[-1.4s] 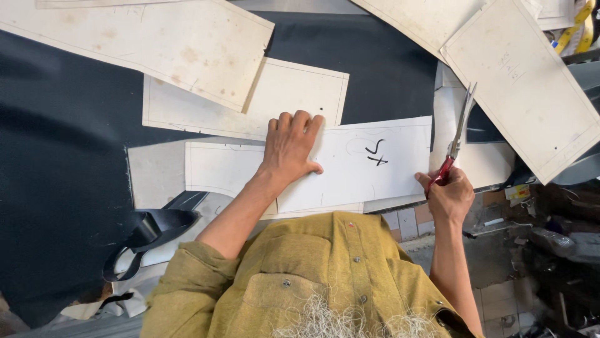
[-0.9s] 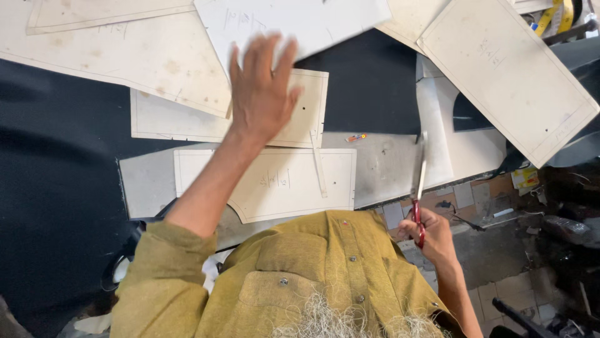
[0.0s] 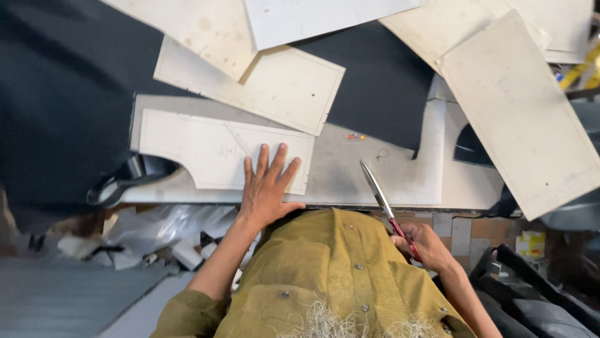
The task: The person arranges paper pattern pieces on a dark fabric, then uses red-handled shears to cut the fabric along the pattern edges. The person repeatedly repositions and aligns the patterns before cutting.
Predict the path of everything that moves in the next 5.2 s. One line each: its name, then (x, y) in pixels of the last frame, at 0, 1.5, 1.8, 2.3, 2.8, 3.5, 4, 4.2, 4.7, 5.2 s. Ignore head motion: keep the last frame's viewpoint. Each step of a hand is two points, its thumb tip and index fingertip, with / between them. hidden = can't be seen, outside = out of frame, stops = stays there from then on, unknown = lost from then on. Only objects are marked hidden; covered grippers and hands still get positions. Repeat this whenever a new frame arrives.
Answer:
red-handled shears: (387, 211) (351, 201) (354, 199) (354, 198) (355, 188) (351, 179) (365, 190) (344, 201) (338, 199) (340, 198)
cream pattern piece with curved cutout: (228, 153) (210, 146) (210, 148) (209, 150) (213, 141) (212, 143) (213, 145) (201, 152) stops
left hand: (303, 207)/(298, 159) (298, 191)/(277, 153) (298, 190)/(277, 153) (310, 195)/(275, 152) (288, 194)/(264, 158) (291, 194)/(264, 158) (290, 191)/(265, 158) (290, 187)/(257, 157) stops
right hand: (388, 239)/(399, 244) (365, 226)/(378, 227) (366, 225)/(380, 225) (369, 223)/(381, 225) (370, 206)/(387, 202) (366, 196)/(388, 188) (381, 205)/(396, 204) (360, 222)/(374, 227) (349, 224)/(371, 227) (349, 224)/(371, 225)

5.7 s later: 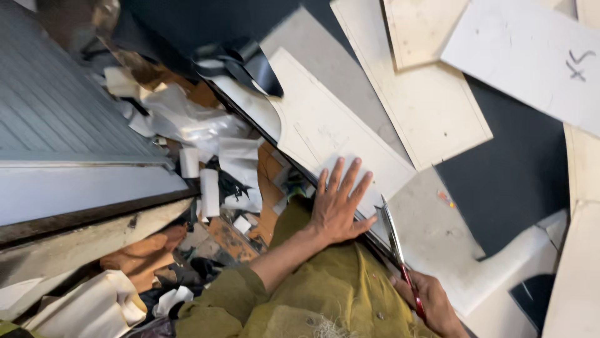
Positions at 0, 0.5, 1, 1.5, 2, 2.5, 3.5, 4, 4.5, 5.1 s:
red-handled shears: (400, 261) (389, 217) (407, 203) (411, 203) (426, 227) (378, 227) (320, 249) (323, 214) (325, 211) (324, 208)
cream pattern piece with curved cutout: (333, 134) (311, 85) (326, 80) (329, 83) (318, 83) (310, 122) (286, 123) (283, 117) stops
left hand: (373, 216)/(368, 170) (352, 173)/(350, 126) (342, 177)/(352, 132) (340, 179)/(353, 134) (353, 180)/(355, 127) (357, 177)/(385, 155) (299, 176)/(348, 162) (295, 174)/(338, 176) (295, 172)/(338, 176) (298, 171)/(338, 175)
right hand: (394, 279)/(395, 282) (388, 240)/(392, 252) (415, 230)/(429, 236) (417, 225)/(441, 233) (430, 251)/(440, 258) (366, 246)/(361, 258) (308, 265)/(296, 274) (306, 229)/(299, 239) (305, 220)/(303, 233) (303, 217)/(298, 235)

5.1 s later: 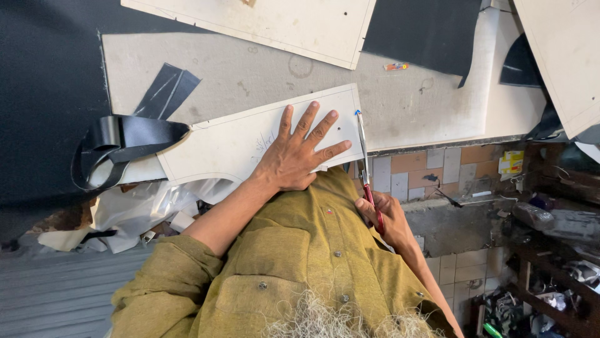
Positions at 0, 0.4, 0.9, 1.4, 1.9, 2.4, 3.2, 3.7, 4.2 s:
red-handled shears: (366, 177) (363, 169) (363, 158) (362, 153) (360, 150) (373, 190) (373, 194) (388, 192) (391, 172)
cream pattern piece with curved cutout: (262, 143) (262, 142) (261, 142) (259, 142) (257, 140) (241, 121) (239, 116) (247, 117) (253, 39)
left hand: (317, 169)/(352, 145) (318, 170)/(352, 145) (318, 169)/(351, 144) (318, 169)/(350, 143) (317, 169)/(348, 142) (286, 155)/(312, 145) (279, 155)/(282, 138) (282, 146)/(298, 154) (279, 134)/(279, 101)
right hand: (356, 201)/(365, 215) (355, 190)/(360, 204) (352, 178)/(357, 192) (352, 168)/(358, 180) (351, 171)/(357, 183) (382, 213)/(388, 223) (378, 223)/(387, 226) (391, 226)/(404, 225) (410, 209)/(421, 202)

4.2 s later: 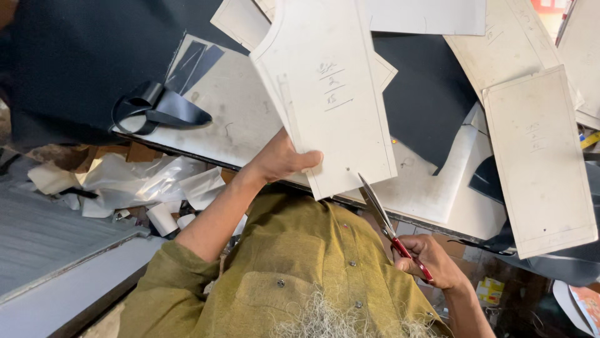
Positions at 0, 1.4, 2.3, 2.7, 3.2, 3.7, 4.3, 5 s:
red-handled shears: (390, 232) (404, 215) (449, 130) (450, 124) (405, 174) (381, 184) (381, 181) (386, 199)
cream pattern piece with curved cutout: (330, 86) (351, 66) (355, 70) (354, 66) (338, 38) (335, 4) (335, 4) (388, 34)
left hand: (319, 158)/(327, 136) (342, 123)/(351, 123) (359, 140)/(365, 143) (365, 141)/(372, 141) (364, 117)/(362, 134) (369, 89)/(390, 89) (371, 88)/(390, 97) (371, 105)/(380, 104)
right hand: (398, 268)/(407, 269) (409, 248)/(422, 247) (387, 157)/(399, 164) (393, 156)/(404, 153) (399, 212)/(387, 211) (368, 217)/(375, 222) (364, 212)/(373, 217) (386, 235)/(392, 234)

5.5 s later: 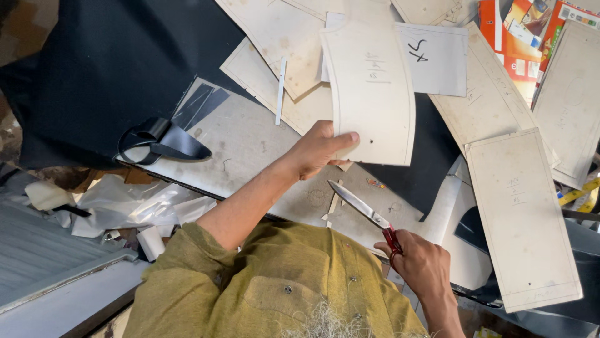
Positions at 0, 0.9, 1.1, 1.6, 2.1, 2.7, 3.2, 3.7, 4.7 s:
red-handled shears: (380, 221) (405, 236) (408, 233) (413, 240) (408, 242) (404, 248) (407, 246) (410, 240) (373, 317)
cream pattern piece with curved cutout: (373, 75) (434, 101) stops
rectangular pattern piece with yellow stain: (291, 108) (291, 108) (291, 108) (291, 108) (291, 108) (291, 108) (291, 108) (306, 152) (358, 187)
large stained cream pattern piece: (277, 36) (277, 36) (277, 36) (277, 36) (277, 36) (271, 25) (266, 34) (276, 81) (276, 81)
thin white paper strip: (280, 92) (280, 92) (280, 92) (309, 78) hidden hidden hidden hidden hidden
left hand: (357, 135)/(363, 136) (340, 159)/(341, 149) (326, 159)/(327, 156) (307, 135)/(305, 125) (253, 196)/(260, 190) (323, 94)/(313, 88) (332, 104)/(331, 80) (303, 206)/(317, 164) (327, 254)/(359, 218)
right hand: (378, 247)/(397, 249) (384, 255)/(385, 263) (391, 249)/(388, 255) (394, 259)/(397, 269) (391, 260)/(392, 270) (388, 264)/(388, 273) (391, 266)/(391, 273) (394, 258)/(394, 266) (369, 336)/outside

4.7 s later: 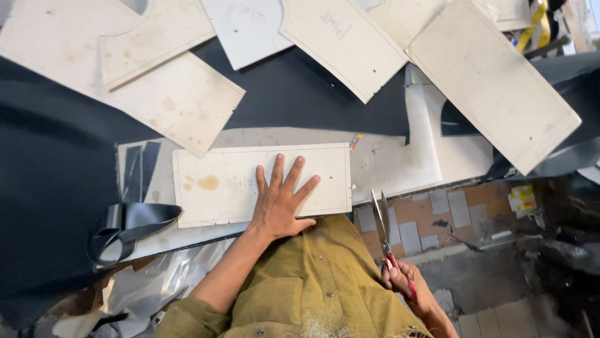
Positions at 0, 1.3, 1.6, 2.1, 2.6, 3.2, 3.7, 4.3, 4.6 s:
red-handled shears: (386, 247) (360, 228) (359, 226) (356, 204) (355, 201) (371, 207) (358, 197) (355, 196) (367, 190)
rectangular pattern piece with yellow stain: (262, 184) (263, 185) (260, 184) (261, 185) (257, 186) (226, 179) (183, 196) (175, 208) (181, 201)
left hand: (312, 226)/(317, 177) (323, 215)/(327, 179) (322, 215)/(325, 178) (324, 216)/(324, 178) (324, 215)/(323, 177) (289, 201)/(294, 182) (264, 208)/(270, 187) (267, 209)/(266, 191) (264, 209)/(270, 193)
right hand: (390, 268)/(388, 281) (352, 250)/(361, 265) (351, 250)/(360, 264) (349, 223)/(354, 236) (344, 213)/(349, 229) (379, 221)/(388, 238) (374, 215)/(392, 216) (375, 216)/(395, 214) (389, 205)/(408, 204)

